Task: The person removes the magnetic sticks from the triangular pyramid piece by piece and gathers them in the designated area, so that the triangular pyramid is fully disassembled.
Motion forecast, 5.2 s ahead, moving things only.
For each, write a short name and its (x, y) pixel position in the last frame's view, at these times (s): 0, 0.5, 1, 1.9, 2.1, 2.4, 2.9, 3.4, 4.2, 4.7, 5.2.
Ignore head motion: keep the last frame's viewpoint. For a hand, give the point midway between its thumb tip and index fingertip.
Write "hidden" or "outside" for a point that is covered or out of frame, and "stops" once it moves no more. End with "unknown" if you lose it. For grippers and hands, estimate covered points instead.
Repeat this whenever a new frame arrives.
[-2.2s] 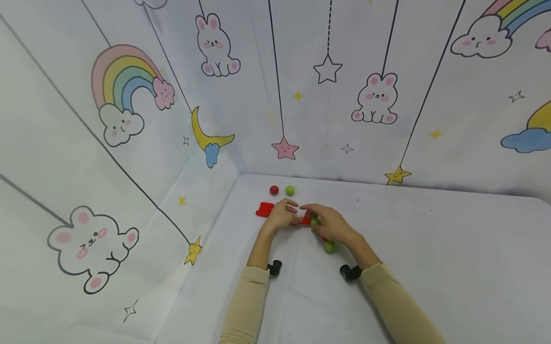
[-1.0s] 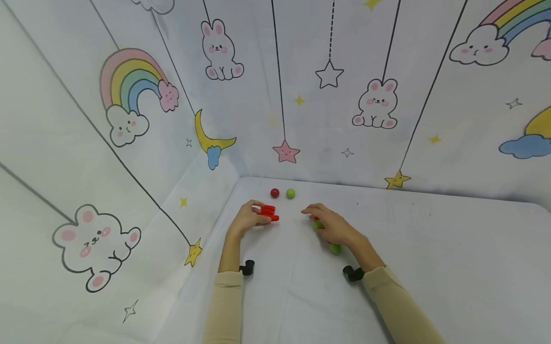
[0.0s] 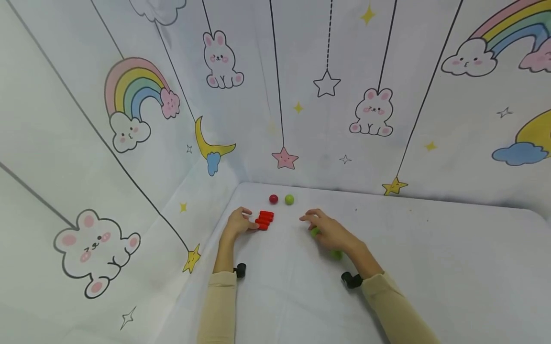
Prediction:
left hand: (256, 220) (255, 219) (255, 218) (271, 216) (279, 218) (289, 221) (301, 223) (304, 223) (301, 221) stops

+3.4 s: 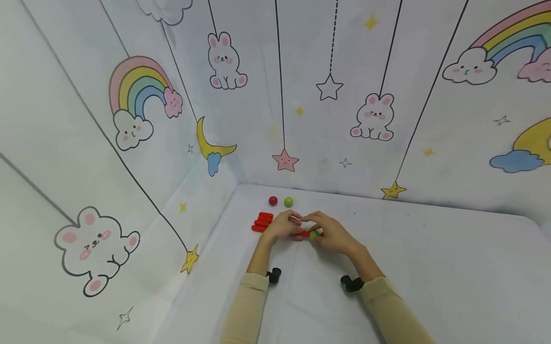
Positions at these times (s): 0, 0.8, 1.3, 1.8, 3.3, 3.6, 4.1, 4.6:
red magnetic stick: (304, 234) (303, 232) (301, 232) (301, 231) (258, 229) stops
left hand: (304, 225) (301, 223) (299, 222) (299, 221) (251, 220) stops
right hand: (310, 229) (308, 230) (307, 230) (306, 230) (310, 233) (310, 234) (311, 235) (324, 237)

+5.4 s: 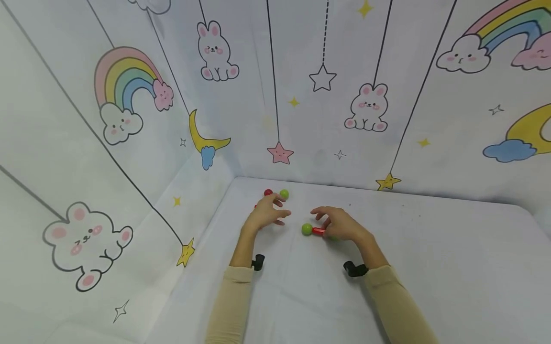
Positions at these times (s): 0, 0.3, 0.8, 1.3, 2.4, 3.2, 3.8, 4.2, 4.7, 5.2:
green magnetic ball: (307, 229) (305, 228) (306, 228) (305, 226) (306, 210) (303, 195) stops
left hand: (289, 208) (302, 215) (309, 221) (309, 221) (309, 204) (305, 191) (302, 188) (301, 193) (308, 218) (309, 225)
right hand: (320, 224) (319, 224) (318, 225) (318, 225) (323, 224) (322, 229) (329, 229) (332, 225) (326, 225) (321, 227)

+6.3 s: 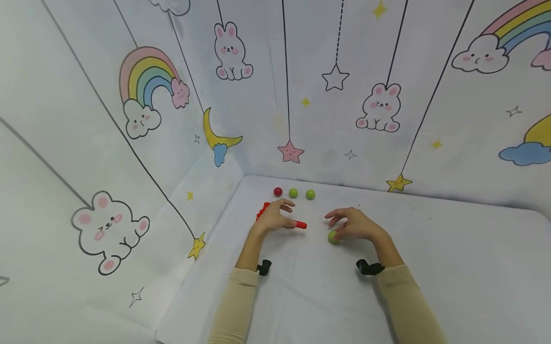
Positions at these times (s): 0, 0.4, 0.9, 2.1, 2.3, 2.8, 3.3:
red magnetic stick: (300, 225) (274, 222) (262, 226) stops
green magnetic ball: (333, 237) (333, 237) (332, 236) (332, 233) (332, 219) (325, 201) (322, 197)
left hand: (297, 215) (271, 213) (257, 217) (264, 210) (274, 211) (278, 213) (278, 214)
right hand: (332, 229) (331, 229) (331, 229) (330, 225) (332, 214) (326, 197) (323, 196)

